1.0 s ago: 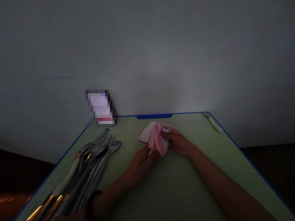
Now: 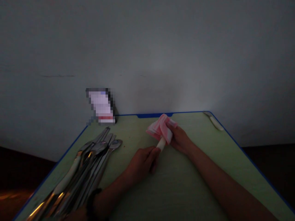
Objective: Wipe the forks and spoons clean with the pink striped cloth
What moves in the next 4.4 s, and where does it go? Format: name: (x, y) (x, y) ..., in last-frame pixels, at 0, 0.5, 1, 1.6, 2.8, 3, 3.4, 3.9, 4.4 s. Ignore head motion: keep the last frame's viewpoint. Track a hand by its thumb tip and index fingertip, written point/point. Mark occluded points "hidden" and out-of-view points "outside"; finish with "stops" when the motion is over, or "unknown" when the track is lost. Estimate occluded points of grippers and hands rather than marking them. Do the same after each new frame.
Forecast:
pink and white striped cloth: (161, 128) (160, 130) (159, 130) (159, 129) (158, 129) (158, 128) (157, 130) (157, 129) (156, 132)
fork with white handle: (163, 138) (163, 132) (164, 132) (164, 130) (163, 130) (163, 129) (162, 130) (162, 130) (159, 133)
left hand: (158, 148)/(155, 165) (160, 150)/(162, 158) (160, 150)/(163, 156) (159, 148)/(161, 152) (160, 148)/(162, 154) (160, 148)/(162, 156) (159, 147)/(162, 152) (160, 147)/(160, 157) (161, 150)/(155, 162)
right hand: (167, 123)/(164, 124) (163, 132)/(160, 129) (167, 124)/(162, 129) (161, 135)/(159, 132) (161, 134)/(158, 137) (163, 131)/(160, 139) (158, 143)/(157, 138) (161, 136)/(158, 139) (160, 141)/(156, 139)

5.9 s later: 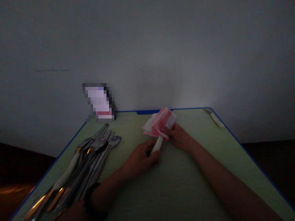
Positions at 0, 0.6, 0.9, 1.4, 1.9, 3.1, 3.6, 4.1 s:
pink and white striped cloth: (160, 123) (162, 123) (164, 123) (167, 121) hidden (156, 130) (159, 128) hidden
fork with white handle: (161, 137) (161, 138) (161, 137) (155, 131) (153, 128) (158, 138) (159, 135) (159, 135)
left hand: (161, 151)/(161, 154) (160, 148)/(162, 146) (161, 147)/(164, 145) (155, 142)/(158, 145) (153, 140)/(156, 142) (160, 146)/(162, 146) stops
right hand: (161, 130)/(160, 126) (164, 125)/(160, 127) (172, 117)/(163, 122) (173, 119)/(164, 116) unknown

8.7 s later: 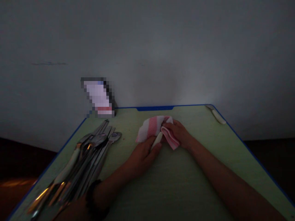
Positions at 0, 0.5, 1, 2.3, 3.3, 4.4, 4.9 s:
pink and white striped cloth: (158, 129) (157, 129) (158, 130) (157, 129) (158, 129) (158, 125) (157, 123)
right hand: (163, 125)/(162, 126) (166, 118)/(164, 125) (168, 118)/(165, 122) (167, 118)/(164, 123) (173, 117)/(167, 122) (167, 118)/(163, 126) (171, 114)/(166, 116)

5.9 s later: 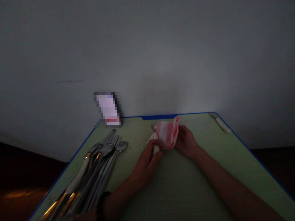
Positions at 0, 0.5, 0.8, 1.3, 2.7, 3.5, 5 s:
pink and white striped cloth: (167, 133) (164, 133) (162, 138) (168, 130) (166, 132) (166, 133) (164, 135)
fork with white handle: (155, 136) (162, 134) (168, 144) (173, 139) (172, 139) (172, 140) (172, 143)
left hand: (160, 152)/(162, 147) (166, 159)/(171, 161) (170, 166)/(174, 171) (170, 165)/(176, 165) (169, 160)/(170, 166) (170, 162)/(170, 167) (169, 161)/(170, 169)
right hand: (176, 127)/(171, 127) (174, 124)/(168, 125) (169, 130)/(167, 135) (176, 122)/(172, 128) (175, 124)/(170, 131) (173, 125)/(170, 132) (171, 127)/(169, 134)

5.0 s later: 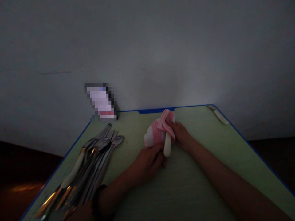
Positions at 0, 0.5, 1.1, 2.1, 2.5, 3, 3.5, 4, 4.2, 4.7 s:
fork with white handle: (168, 136) (169, 132) (165, 128) (163, 128) stops
left hand: (165, 154)/(166, 162) (165, 152)/(166, 152) (163, 149)/(163, 152) (163, 149)/(161, 158) (163, 149)/(161, 158) (162, 148)/(164, 153) (161, 147)/(161, 158) (162, 147)/(162, 158) (162, 147)/(164, 157) (161, 146)/(161, 158)
right hand: (167, 120)/(165, 128) (171, 117)/(170, 126) (165, 125)/(162, 126) (162, 134)/(158, 130) (163, 127)/(161, 134) (166, 124)/(162, 134) (161, 140)/(157, 131) (160, 138)/(157, 130) (159, 135)/(158, 131) (160, 130)/(162, 136)

